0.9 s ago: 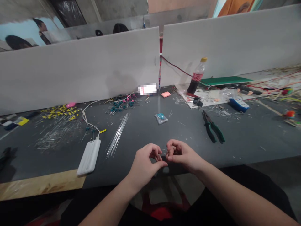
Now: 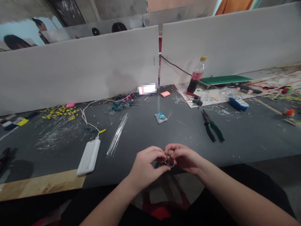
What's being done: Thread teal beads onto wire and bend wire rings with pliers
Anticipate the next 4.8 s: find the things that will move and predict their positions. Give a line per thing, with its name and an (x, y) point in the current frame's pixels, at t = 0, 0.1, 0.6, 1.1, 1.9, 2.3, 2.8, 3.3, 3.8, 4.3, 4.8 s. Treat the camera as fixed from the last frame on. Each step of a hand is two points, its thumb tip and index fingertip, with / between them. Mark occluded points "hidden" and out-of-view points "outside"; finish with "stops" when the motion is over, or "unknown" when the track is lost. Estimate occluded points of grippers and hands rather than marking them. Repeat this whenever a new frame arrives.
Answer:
thin silver wire ring: (169, 161) (169, 162) (166, 156) (167, 160) (167, 156) (167, 156) (167, 156) (168, 159) (165, 155) stops
left hand: (170, 169)/(168, 163) (171, 170)/(168, 162) (167, 162)/(166, 158) (169, 167)/(168, 159) (167, 161)/(163, 155) (166, 160)/(162, 152) (167, 160)/(163, 152) (169, 160)/(164, 151) (169, 163)/(163, 150) (168, 163)/(163, 156) (169, 162)/(158, 150)
right hand: (172, 159)/(166, 154) (171, 159)/(166, 154) (168, 154)/(166, 149) (169, 161)/(170, 154) (167, 156)/(169, 153) (171, 152)/(168, 154) (171, 155)/(169, 157) (171, 156)/(170, 158) (166, 153)/(166, 153) (166, 150)/(169, 153) (170, 154)/(165, 151)

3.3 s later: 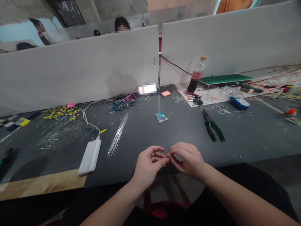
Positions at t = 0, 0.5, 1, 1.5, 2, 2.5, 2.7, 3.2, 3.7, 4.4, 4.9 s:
thin silver wire ring: (168, 158) (165, 155) (165, 155) (163, 155) (164, 154) (157, 150) (157, 151) (158, 152) (157, 151) (161, 146) (161, 146)
left hand: (169, 159)/(164, 151) (169, 163)/(164, 150) (169, 163)/(163, 155) (169, 161)/(159, 150) (162, 156)/(160, 147) (157, 149)/(157, 147) (157, 150)/(157, 149) (157, 150)/(156, 149) (157, 150)/(156, 149) (159, 147)/(157, 139) (161, 150)/(159, 142)
right hand: (171, 156)/(170, 157) (166, 153)/(166, 153) (166, 150)/(169, 152) (170, 153)/(166, 150) (167, 153)/(167, 151) (162, 154)/(160, 157) (163, 154)/(160, 158) (163, 154)/(160, 158) (162, 154)/(160, 159) (164, 147)/(165, 147) (165, 147)/(166, 146)

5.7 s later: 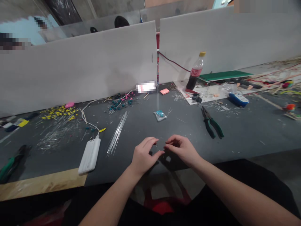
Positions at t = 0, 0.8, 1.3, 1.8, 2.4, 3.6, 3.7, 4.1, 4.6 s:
left hand: (162, 150)/(159, 141) (161, 150)/(159, 141) (158, 147)/(158, 145) (158, 147)/(157, 149) (158, 147)/(158, 150) (164, 150)/(159, 140) (164, 150)/(159, 141) (164, 150)/(158, 144) (159, 145)/(159, 142)
right hand: (165, 145)/(167, 144) (164, 146)/(166, 143) (164, 150)/(162, 152) (163, 150)/(161, 152) (165, 152)/(161, 154) (164, 146)/(166, 143) (164, 146)/(166, 144) (165, 145)/(169, 145) (164, 144)/(165, 147)

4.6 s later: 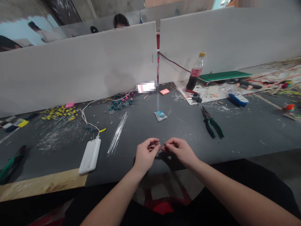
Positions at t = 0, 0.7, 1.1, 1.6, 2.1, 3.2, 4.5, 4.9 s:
thin silver wire ring: (162, 148) (163, 146) (161, 147) (164, 147) (165, 147) (162, 151) (165, 156) (165, 155)
left hand: (160, 145)/(159, 142) (164, 150)/(163, 141) (160, 150)/(161, 139) (162, 149)/(162, 142) (162, 149)/(164, 149) (161, 151)/(159, 143) (166, 158)/(163, 149) (164, 158)/(163, 147)
right hand: (165, 144)/(166, 147) (167, 142)/(168, 148) (169, 143)/(164, 144) (167, 143)/(168, 147) (167, 144)/(168, 146) (166, 150)/(169, 147) (170, 160)/(170, 152) (170, 157)/(168, 150)

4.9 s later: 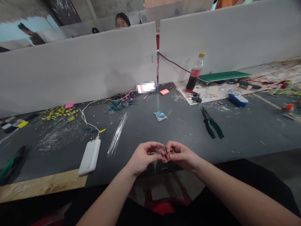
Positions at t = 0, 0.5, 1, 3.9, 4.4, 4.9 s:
thin silver wire ring: (165, 156) (165, 155) (165, 152) (163, 143) stops
right hand: (171, 157)/(168, 151) (170, 154)/(163, 146) (168, 152)/(162, 144) unknown

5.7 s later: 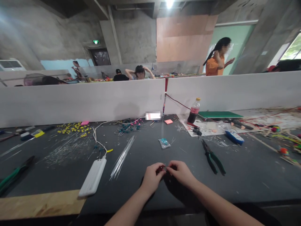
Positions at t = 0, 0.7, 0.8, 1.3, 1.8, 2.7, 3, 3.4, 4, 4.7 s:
thin silver wire ring: (166, 170) (167, 173) (167, 173) (157, 167) (164, 185) (154, 210) (158, 213) (160, 225) outside (156, 212)
green-handled long-nose pliers: (212, 158) (212, 158) (212, 158) (209, 156) (215, 166) (187, 206) (194, 208) (193, 208) (192, 208) (190, 202)
left hand: (165, 172)/(167, 168) (167, 180)/(165, 171) (168, 181)/(168, 176) (154, 170)/(151, 170) (157, 189)/(156, 191) (153, 212)/(146, 207) (157, 203)/(157, 203) (162, 224)/outside outside (160, 209)/(157, 218)
right hand: (168, 168)/(169, 173) (167, 174)/(170, 184) (168, 173)/(169, 182) (207, 158)/(212, 158) (212, 178)/(212, 171) (210, 202)/(197, 190) (218, 204)/(202, 191) (217, 200)/(200, 188) (216, 196)/(201, 189) (216, 198)/(204, 191)

